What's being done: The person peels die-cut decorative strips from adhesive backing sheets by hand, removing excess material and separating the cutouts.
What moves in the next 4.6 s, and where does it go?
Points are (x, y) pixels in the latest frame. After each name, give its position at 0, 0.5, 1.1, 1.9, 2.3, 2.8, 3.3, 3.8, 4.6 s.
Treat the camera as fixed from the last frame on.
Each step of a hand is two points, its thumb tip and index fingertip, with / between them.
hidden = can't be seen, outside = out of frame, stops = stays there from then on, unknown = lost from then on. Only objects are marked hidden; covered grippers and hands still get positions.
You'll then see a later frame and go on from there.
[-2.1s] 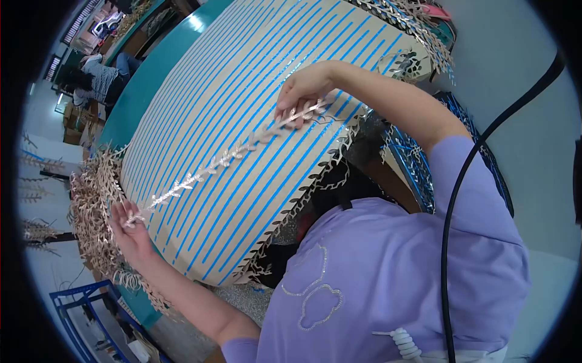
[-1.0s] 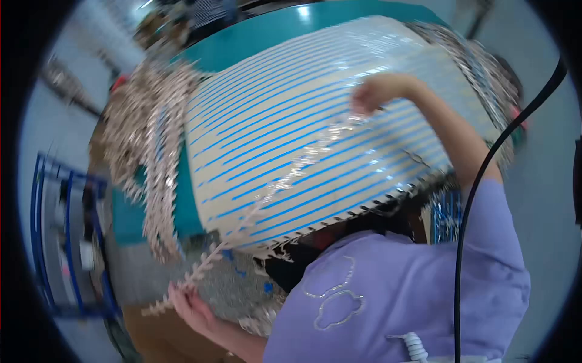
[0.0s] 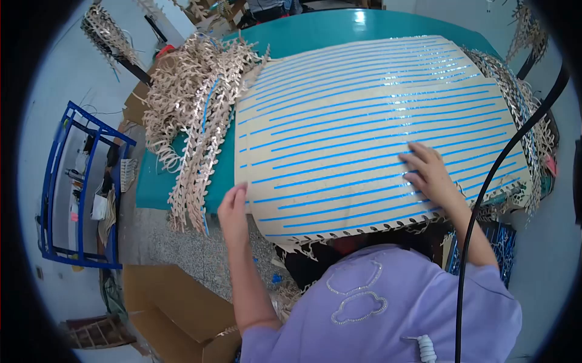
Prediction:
beige backing sheet with blue stripes: (373, 159) (368, 164) (374, 170) (405, 150) (425, 143) (427, 152) (438, 144) (433, 152) (445, 152)
left hand: (232, 190)/(235, 185) (262, 235)/(265, 231) (258, 249)/(255, 240) (424, 197)/(425, 200) (483, 207)/(493, 193) (519, 176)/(516, 183) (519, 176)/(513, 183) (483, 178)/(477, 182) (474, 199)/(468, 201)
right hand: (410, 175)/(405, 156) (410, 171)/(408, 156) (278, 255)/(285, 251) (524, 172)/(527, 168) (516, 195)/(527, 177) (526, 175)/(523, 178) (523, 177)/(520, 179) (518, 183)/(516, 184) (510, 185)/(506, 192)

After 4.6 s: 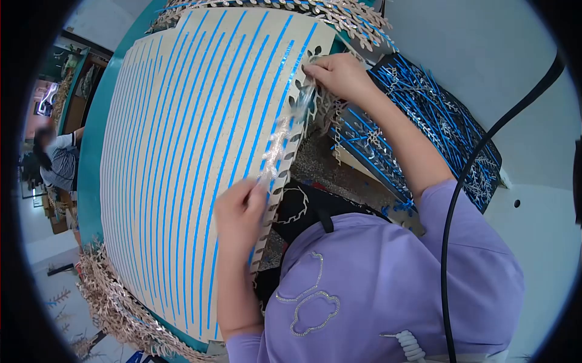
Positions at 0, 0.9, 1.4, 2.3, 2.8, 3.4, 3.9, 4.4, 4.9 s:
metallic leaf-shaped strip: (282, 168) (280, 184) (280, 184) (265, 208) (265, 212) (258, 227) (247, 219) (260, 212) (271, 216)
beige backing sheet with blue stripes: (216, 145) (216, 165) (213, 161) (205, 197) (201, 197) (196, 213) (194, 203) (203, 197) (207, 184)
left hand: (258, 191)/(258, 200) (209, 213)/(173, 189) (290, 139)/(283, 118) (256, 228)/(252, 232) (278, 236)/(271, 238) (256, 239)/(251, 247) (247, 246)/(244, 251) (263, 243)/(256, 245) (279, 181)/(274, 192)
right hand: (304, 73)/(313, 79) (288, 136)/(301, 139) (291, 151)/(295, 143) (322, 152)/(331, 163) (262, 170)/(279, 163) (268, 205)/(268, 192) (274, 128)/(278, 126) (259, 170)/(278, 178) (262, 163)/(281, 171)

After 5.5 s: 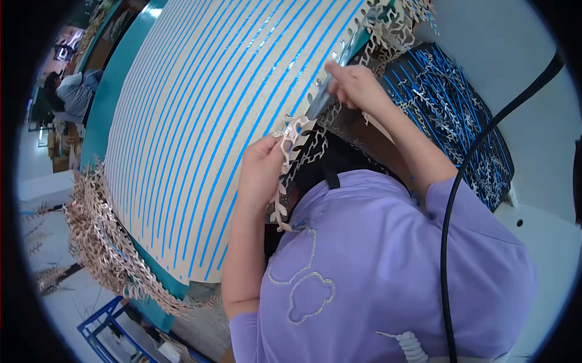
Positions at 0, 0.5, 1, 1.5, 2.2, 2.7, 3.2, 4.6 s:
metallic leaf-shaped strip: (286, 145) (297, 135) (286, 144) (286, 159) (300, 170) (291, 161) (259, 197) (273, 204)
beige backing sheet with blue stripes: (232, 100) (232, 100) (232, 100) (231, 97) (231, 115) stops
beige zigzag scrap strip: (333, 113) (336, 103) (338, 94) (351, 84) (339, 93) (344, 93) (322, 115) (313, 129)
left hand: (286, 141)/(290, 151) (295, 141)/(302, 145) (282, 158)/(289, 161) (277, 187)/(283, 194) (284, 209)/(268, 195) (286, 169)/(289, 184) (251, 208)/(259, 207) (274, 198)/(283, 207)
right hand: (321, 75)/(334, 89) (333, 65)/(336, 68) (340, 99)/(340, 116) (286, 104)/(306, 115) (300, 140)/(306, 139) (300, 129)/(308, 133) (310, 160)/(320, 174) (282, 189)/(288, 189)

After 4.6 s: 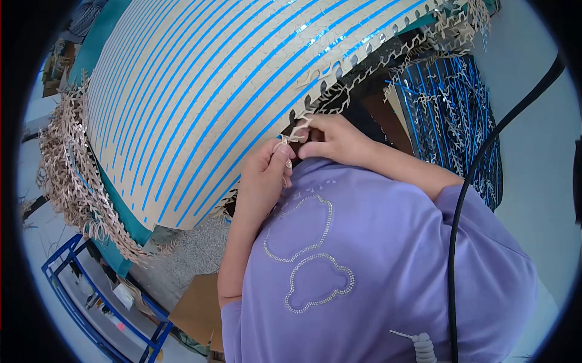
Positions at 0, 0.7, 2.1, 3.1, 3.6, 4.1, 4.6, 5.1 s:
metallic leaf-shaped strip: (285, 152) (280, 155) (220, 218) (237, 224) (257, 210) (244, 212) (253, 213) (245, 195)
beige zigzag scrap strip: (356, 81) (359, 84) (314, 113) (307, 132) (303, 142) (298, 134) (298, 143) (304, 137)
left hand: (288, 146)/(294, 159) (277, 155)/(283, 169) (213, 235)/(222, 243) (232, 235)/(239, 233) (262, 219)/(269, 216) (240, 222)/(247, 224) (258, 215)/(261, 209) (232, 202)/(242, 216)
right hand: (299, 137)/(303, 139) (283, 138)/(290, 139) (258, 150)/(275, 161) (291, 180)/(281, 161) (254, 201)/(266, 206) (266, 165)/(274, 176) (249, 198)/(257, 193) (256, 180)/(274, 189)

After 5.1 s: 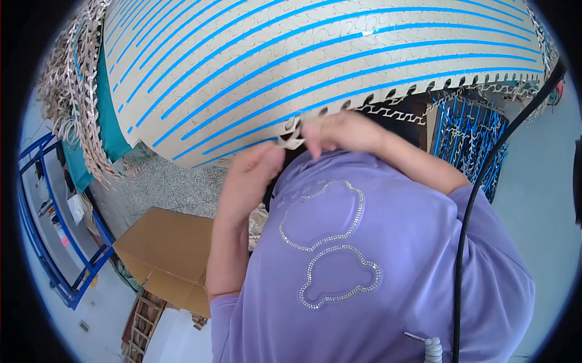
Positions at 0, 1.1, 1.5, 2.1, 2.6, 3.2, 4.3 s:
metallic leaf-shaped strip: (286, 143) (268, 155) (282, 161) (234, 176) (200, 189) (247, 180) (222, 202)
beige backing sheet with blue stripes: (309, 45) (309, 45) (311, 49) (289, 60) (289, 60) (270, 70) (269, 66)
beige zigzag scrap strip: (396, 114) (408, 116) (397, 117) (355, 121) (381, 118) (361, 124) (348, 120)
left hand: (266, 146)/(268, 167) (261, 157)/(268, 159) (277, 157)/(283, 163) (227, 182)/(235, 183) (181, 201)/(189, 196) (251, 178)/(258, 171) (217, 211)/(233, 218)
right hand: (306, 132)/(321, 151) (345, 117)/(350, 100) (275, 152)/(280, 148) (276, 131)/(288, 150) (296, 122)/(297, 113) (236, 151)/(250, 160) (232, 206)/(220, 192)

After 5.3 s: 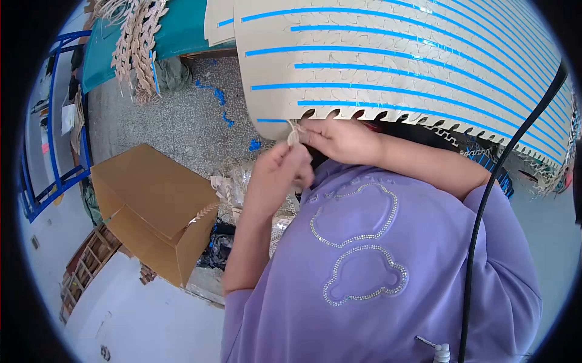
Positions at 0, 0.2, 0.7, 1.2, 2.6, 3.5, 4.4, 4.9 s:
metallic leaf-shaped strip: (293, 140) (260, 156) (274, 159) (213, 163) outside (560, 231) (566, 166) hidden
beige backing sheet with blue stripes: (414, 59) (417, 59) (417, 59) (427, 23) (424, 51) (424, 51) (424, 51) (408, 51)
beige zigzag scrap strip: (443, 134) (456, 141) (454, 143) (419, 122) (426, 124) (426, 124) hidden hidden
left hand: (303, 154)/(308, 160) (258, 165)/(265, 173) (272, 165)/(281, 169) (215, 184)/(229, 175) outside unknown
right hand: (299, 143)/(297, 132) (321, 106)/(323, 99) (314, 158)/(325, 160) (311, 74)/(302, 97) unknown

